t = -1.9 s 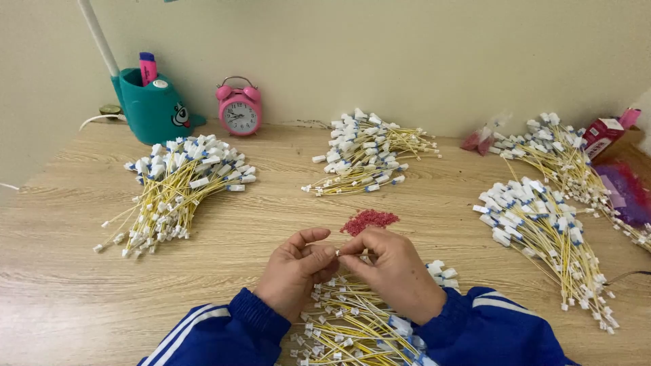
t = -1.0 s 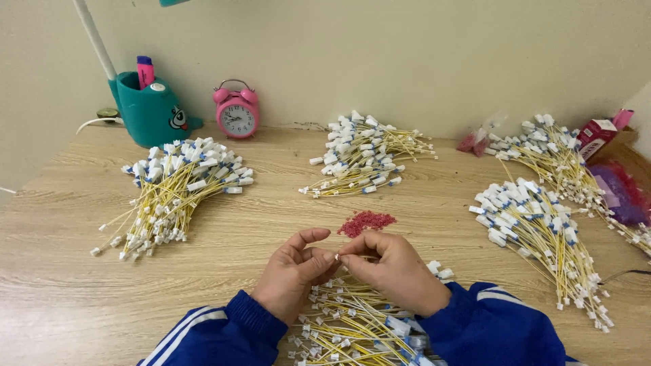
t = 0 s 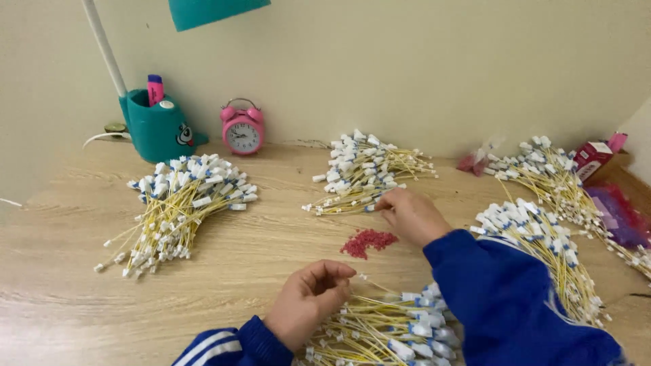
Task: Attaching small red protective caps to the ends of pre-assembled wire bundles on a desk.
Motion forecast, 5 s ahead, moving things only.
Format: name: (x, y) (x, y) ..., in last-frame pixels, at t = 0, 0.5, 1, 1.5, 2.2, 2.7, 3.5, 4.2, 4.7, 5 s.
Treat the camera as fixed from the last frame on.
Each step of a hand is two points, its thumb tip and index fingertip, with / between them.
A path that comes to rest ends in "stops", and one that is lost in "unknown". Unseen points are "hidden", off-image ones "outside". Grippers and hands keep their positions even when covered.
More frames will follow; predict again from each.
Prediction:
yellow wire with white connectors: (346, 210) (345, 209) (370, 263) (375, 267) (375, 285) (377, 283) (377, 285) (376, 285) (375, 283) (370, 279)
left hand: (349, 287)/(351, 276) (343, 277)/(345, 265) (325, 265)/(328, 246) (330, 267)/(334, 266) (336, 273)/(336, 278) (337, 272)/(335, 276) (337, 273)/(335, 277) (336, 273)/(336, 277) (338, 273)/(336, 276) (337, 271)/(337, 268)
right hand: (381, 211)/(378, 211) (371, 212)/(372, 211) (417, 264)/(411, 260) (420, 270)/(408, 265) (379, 263)/(371, 260) (394, 245)/(386, 244) (394, 249)/(385, 251) (386, 253)/(388, 254) (378, 250)/(379, 247) (362, 272)/(355, 265)

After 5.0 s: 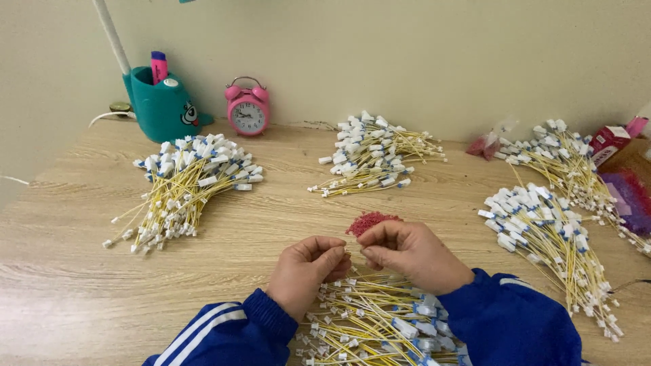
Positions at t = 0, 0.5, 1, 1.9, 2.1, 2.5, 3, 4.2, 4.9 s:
yellow wire with white connectors: hidden hidden hidden hidden hidden hidden (373, 186) (377, 241) (378, 255)
left hand: (342, 250)/(342, 248) (340, 249)/(340, 248) (340, 250)/(335, 244) (338, 253)/(332, 239) (339, 254)/(335, 240) (344, 261)/(342, 239) (348, 259)/(351, 252) (333, 245)/(338, 232) (337, 249)/(339, 244)
right hand: (367, 251)/(361, 245) (353, 252)/(352, 249) (347, 255)/(343, 251) (350, 256)/(346, 256) (351, 256)/(345, 255) (351, 264)/(342, 261) (408, 189)/(400, 182) (411, 241)/(410, 243) (410, 261)/(410, 255)

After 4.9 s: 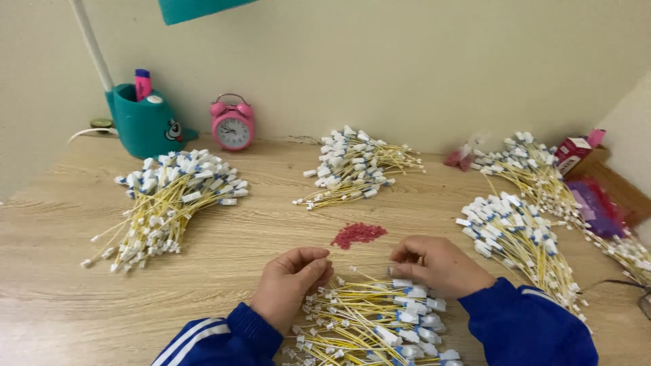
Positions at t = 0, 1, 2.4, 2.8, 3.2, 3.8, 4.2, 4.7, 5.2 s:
yellow wire with white connectors: (363, 266) (366, 269) (356, 262) (351, 261) (350, 261) (350, 268) (350, 266) (352, 271) (354, 272)
right hand: (394, 271)/(394, 265) (386, 242)/(387, 237) (343, 260)/(340, 261) (333, 264)/(329, 258) (334, 265)/(331, 252) (334, 268)/(334, 265) (337, 267)/(337, 261) (335, 271)/(333, 268) (335, 272)/(334, 271)

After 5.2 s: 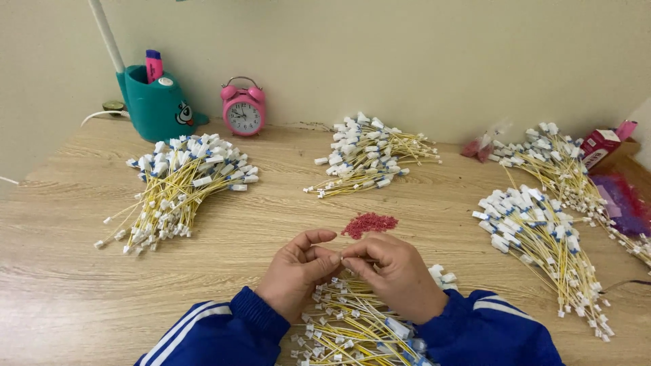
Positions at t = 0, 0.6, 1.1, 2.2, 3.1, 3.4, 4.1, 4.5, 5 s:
yellow wire with white connectors: hidden hidden (355, 188) (363, 176) (371, 235) (369, 243) (371, 254) stops
left hand: (336, 259)/(332, 237) (344, 264)/(342, 239) (336, 270)/(342, 251) (333, 259)/(337, 241) (324, 245)/(333, 237) (326, 248)/(329, 238) (329, 251)/(333, 243) stops
right hand: (344, 261)/(344, 260) (354, 266)/(352, 271) (390, 186)/(380, 182) (385, 172)/(391, 188) (411, 230)/(416, 251) (406, 242)/(399, 242) (405, 224)/(394, 221) (408, 230)/(407, 226) (404, 218)/(404, 224)

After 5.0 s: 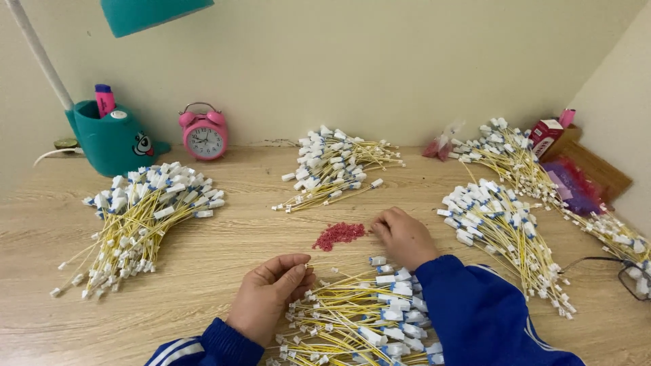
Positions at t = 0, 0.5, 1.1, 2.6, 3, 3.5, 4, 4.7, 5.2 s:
yellow wire with white connectors: (344, 264) (345, 265) (345, 266) (329, 266) (330, 270) (333, 270) (332, 272) (332, 273) (338, 272)
right hand: (374, 224)/(375, 229) (368, 234)/(368, 232) (365, 232)/(367, 232) (312, 264)/(305, 259) (312, 269)/(307, 268) (316, 269)/(313, 267) (311, 273)/(309, 274) (312, 276)/(305, 273) (319, 277)/(320, 279)

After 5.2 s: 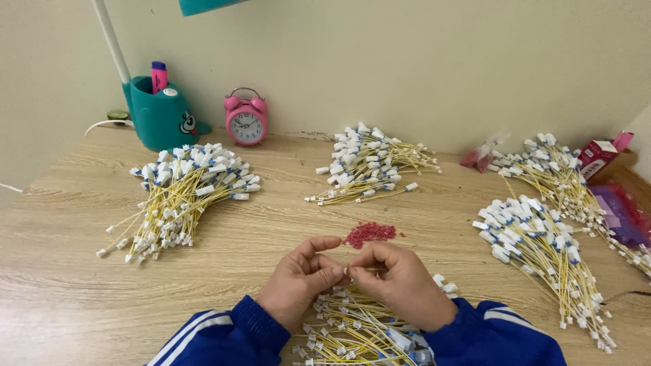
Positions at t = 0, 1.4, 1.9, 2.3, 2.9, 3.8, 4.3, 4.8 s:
yellow wire with white connectors: (369, 269) (373, 284) (373, 284) (373, 284) (373, 284) (373, 284) hidden hidden
yellow wire with white connectors: (387, 195) (386, 227) (373, 264) (378, 269) (382, 272) (384, 282) stops
left hand: (342, 271)/(339, 245) (335, 255)/(333, 238) (335, 263)/(340, 256) (335, 267)/(343, 258) (336, 267)/(343, 261) (346, 284)/(352, 283) stops
right hand: (351, 272)/(352, 274) (397, 226)/(398, 231) (396, 242)/(390, 243) (417, 235)/(410, 230) (413, 220)/(414, 228) (397, 255)/(398, 254) (396, 266)/(409, 270) (395, 264)/(398, 262)

